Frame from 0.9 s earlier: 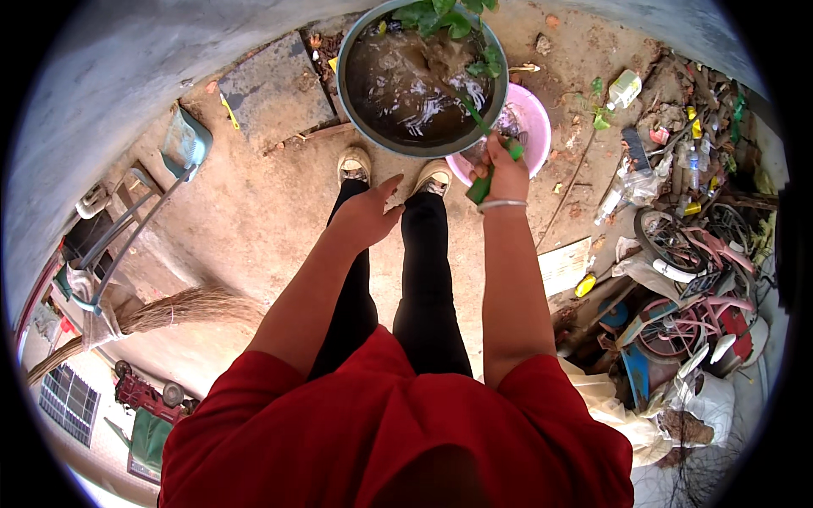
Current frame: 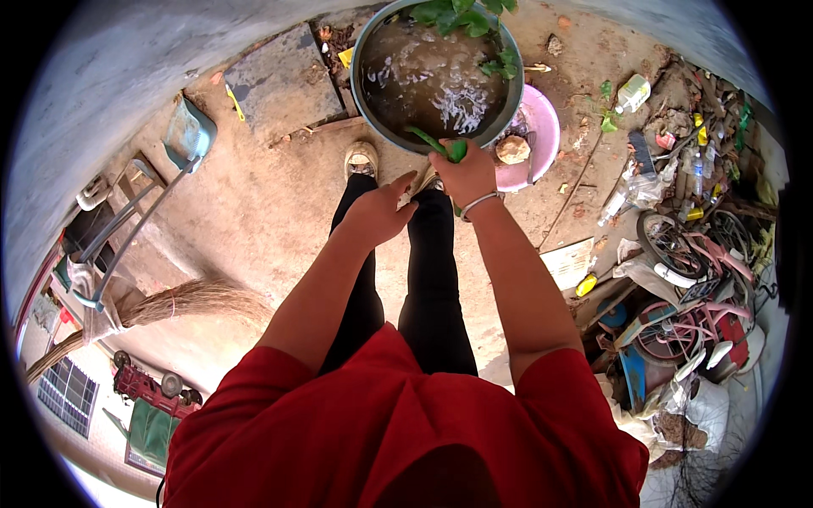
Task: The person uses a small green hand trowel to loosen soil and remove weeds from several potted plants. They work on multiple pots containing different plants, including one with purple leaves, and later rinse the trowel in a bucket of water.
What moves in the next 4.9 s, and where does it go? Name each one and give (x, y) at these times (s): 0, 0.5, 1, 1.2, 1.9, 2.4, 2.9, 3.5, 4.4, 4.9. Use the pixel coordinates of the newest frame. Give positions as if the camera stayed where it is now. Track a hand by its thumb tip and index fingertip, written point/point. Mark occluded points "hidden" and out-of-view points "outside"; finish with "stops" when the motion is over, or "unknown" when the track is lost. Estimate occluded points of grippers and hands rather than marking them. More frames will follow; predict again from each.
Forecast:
small green hand trowel: (440, 147) (430, 176) (434, 179) (448, 182) (430, 150) (432, 144) (491, 166) (473, 171) (478, 173) (482, 176)
left hand: (413, 206)/(410, 172) (416, 211)/(416, 168) (423, 219)/(430, 169) (432, 220)/(445, 172) (424, 193)/(428, 147) (424, 184)/(426, 136) (469, 210)/(485, 163) (451, 211)/(466, 171) (457, 199)/(484, 169) (461, 190)/(476, 152)
right hand: (431, 155)/(446, 149) (422, 190)/(434, 174) (432, 208)/(443, 188) (448, 212)/(457, 192) (431, 178)/(440, 157) (435, 170)/(444, 147) (496, 190)/(505, 170) (472, 194)/(477, 176) (480, 204)/(487, 188) (481, 188)/(485, 177)

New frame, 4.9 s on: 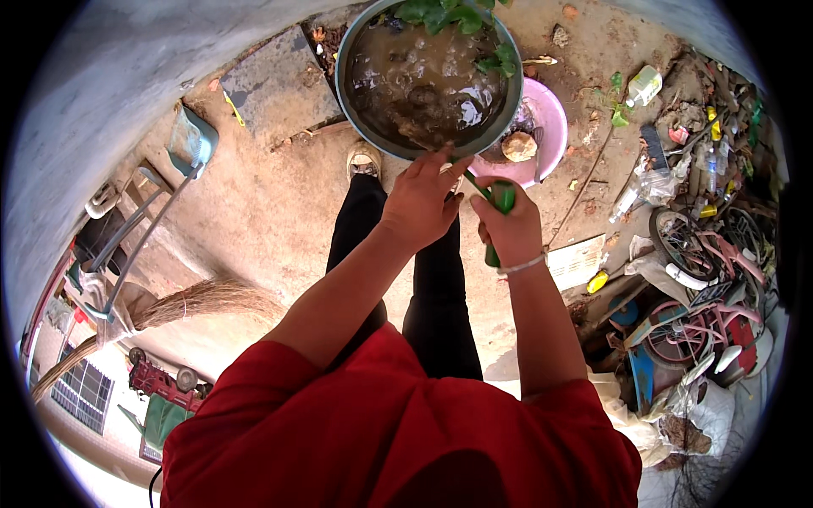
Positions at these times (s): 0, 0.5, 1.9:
small green hand trowel: (478, 185) (532, 176) (505, 138)
left hand: (457, 199)/(471, 159) (497, 227)/(518, 177) (450, 221)/(462, 188)
right hand: (476, 198)/(481, 186) (538, 222)/(549, 195) (500, 157)/(520, 155)

